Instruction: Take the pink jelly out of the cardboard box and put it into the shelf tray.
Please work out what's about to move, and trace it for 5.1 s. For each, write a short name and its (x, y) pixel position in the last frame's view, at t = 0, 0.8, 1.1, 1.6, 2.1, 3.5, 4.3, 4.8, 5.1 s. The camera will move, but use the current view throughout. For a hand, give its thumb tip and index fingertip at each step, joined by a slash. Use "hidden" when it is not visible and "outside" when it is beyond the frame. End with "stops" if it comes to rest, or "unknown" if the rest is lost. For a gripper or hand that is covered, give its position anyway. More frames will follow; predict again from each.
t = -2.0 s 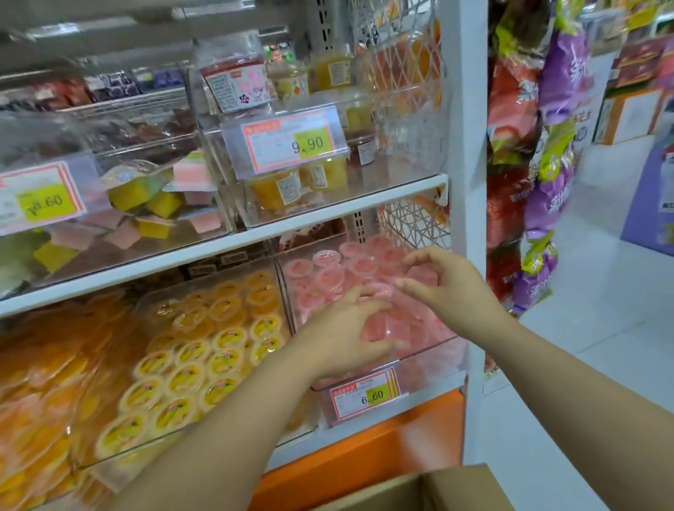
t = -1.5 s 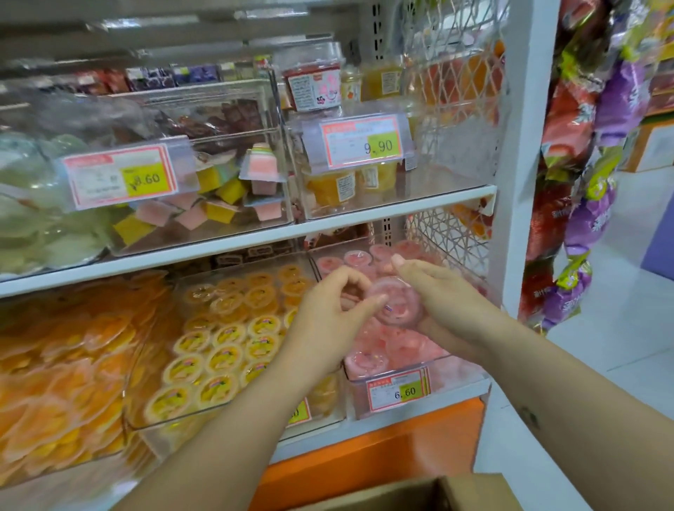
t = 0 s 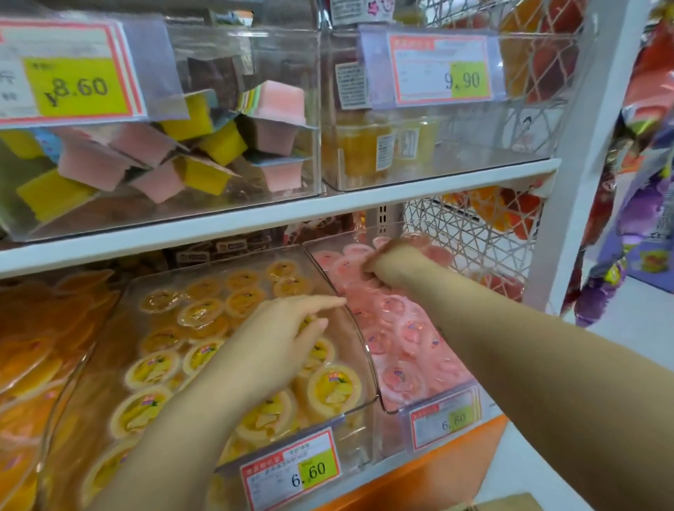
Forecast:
pink jelly cup: (374, 294) (376, 282) (374, 279) (376, 276) stops
right hand: (363, 270)/(365, 265) (389, 281)/(375, 282) (400, 283)/(371, 267) (376, 295)/(339, 270) (445, 298)/(428, 295) (378, 300)/(383, 308) (367, 318)/(359, 286) (362, 308)/(349, 289) (374, 311)/(352, 293)

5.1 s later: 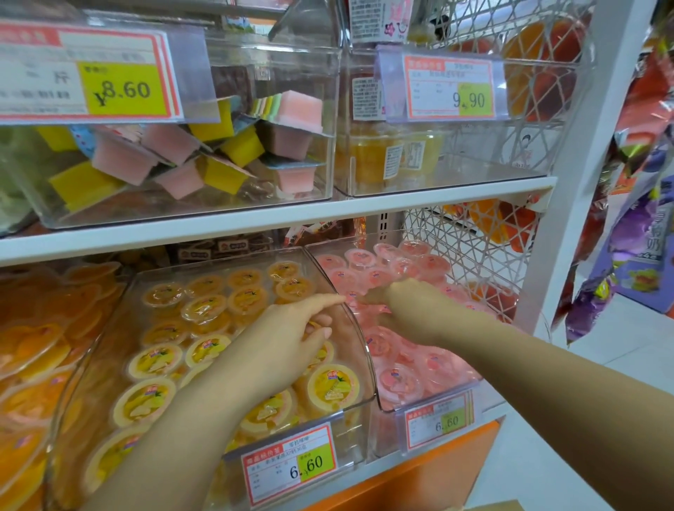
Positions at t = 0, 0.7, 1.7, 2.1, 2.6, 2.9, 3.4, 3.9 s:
pink jelly cup: hidden (454, 333) (422, 291) (409, 264) (400, 293) (396, 298) (398, 291) (408, 289)
left hand: (330, 323)/(355, 289) (346, 301)/(377, 291) (417, 270)/(425, 261) (397, 263)/(402, 241) (360, 289)/(363, 302) (357, 290)/(359, 305) (357, 289)/(360, 305) (443, 325)/(446, 308)
right hand: (373, 314)/(352, 296) (437, 349)/(419, 320) (410, 275)/(411, 271) (413, 271)/(420, 268) (412, 295)/(407, 285) (404, 307)/(394, 283) (410, 290)/(402, 279) (482, 326)/(474, 337)

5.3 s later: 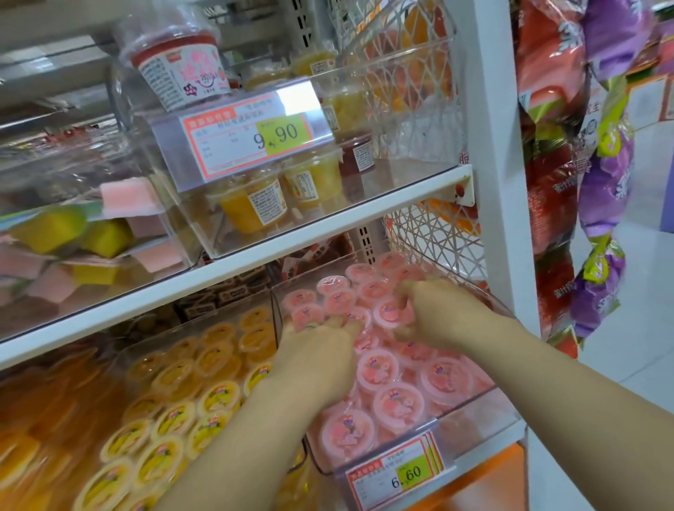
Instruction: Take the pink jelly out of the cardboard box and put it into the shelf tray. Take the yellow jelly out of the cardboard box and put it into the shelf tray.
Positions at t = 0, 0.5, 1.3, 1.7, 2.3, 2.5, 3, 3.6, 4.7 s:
left hand: (348, 341)/(362, 306) (345, 342)/(363, 305) (405, 343)/(432, 318) (421, 371)/(449, 357) outside outside outside outside outside
right hand: (389, 331)/(396, 304) (399, 326)/(407, 313) (494, 334)/(455, 326) (508, 350)/(475, 356) outside outside outside outside outside

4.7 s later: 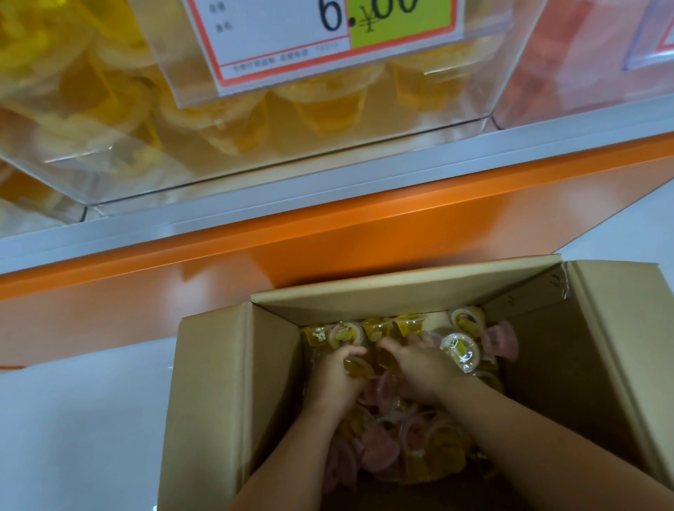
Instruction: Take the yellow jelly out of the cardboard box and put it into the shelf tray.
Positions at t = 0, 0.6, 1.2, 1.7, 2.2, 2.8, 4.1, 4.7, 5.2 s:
handful of yellow jelly cups: (373, 361) (381, 357) (351, 383) hidden outside hidden hidden hidden hidden
left hand: (373, 376)/(371, 349) (358, 362)/(367, 342) (311, 410)/(325, 412) unknown
right hand: (387, 377)/(374, 337) (404, 368)/(382, 336) (417, 464)/(296, 404) unknown

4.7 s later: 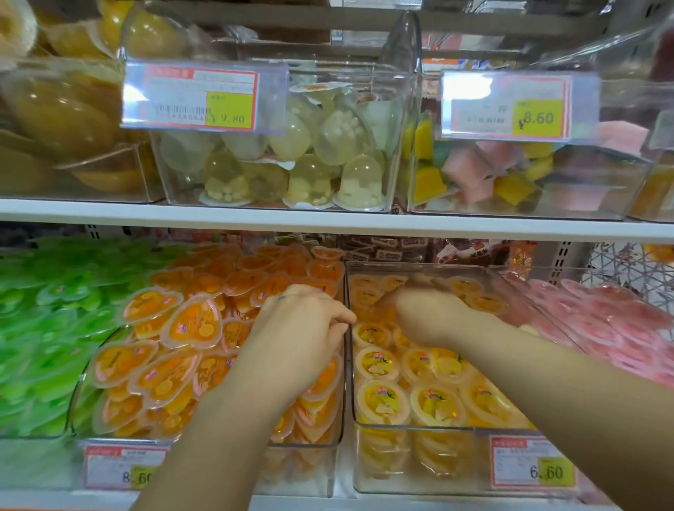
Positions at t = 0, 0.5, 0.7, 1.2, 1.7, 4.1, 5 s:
handful of yellow jelly cups: (440, 363) (478, 371) (480, 366) (379, 327) (382, 322) (424, 323) (496, 332)
left hand: (349, 310)/(363, 300) (351, 307)/(364, 296) (351, 308)/(365, 295) (352, 306)/(368, 293) (353, 303)/(368, 297) (372, 340)/(389, 318) (459, 311)/(460, 314)
right hand: (400, 311)/(370, 299) (436, 343)/(440, 322) (444, 321)/(440, 324) (373, 311)/(374, 297) (411, 319)/(393, 316) (426, 324)/(431, 307) (536, 325)/(518, 314)

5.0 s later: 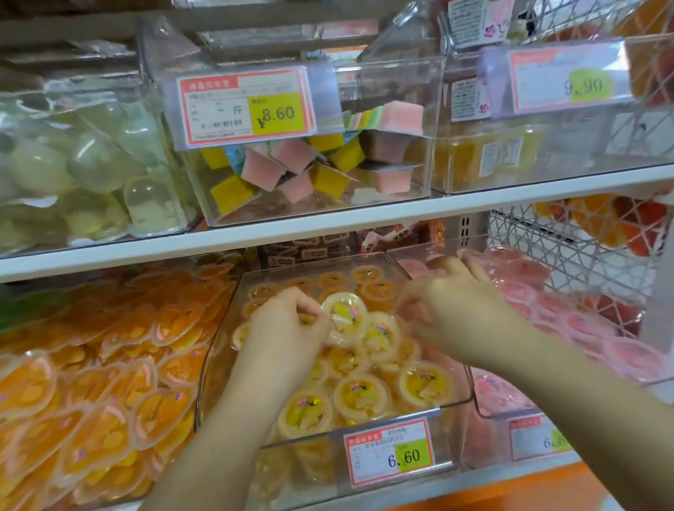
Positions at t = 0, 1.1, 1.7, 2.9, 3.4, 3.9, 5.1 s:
left hand: (326, 309)/(325, 313) (337, 323)/(347, 298) (340, 319)/(348, 295) outside outside outside outside
right hand: (404, 308)/(391, 299) (402, 308)/(395, 296) (407, 297)/(397, 296) outside outside outside outside

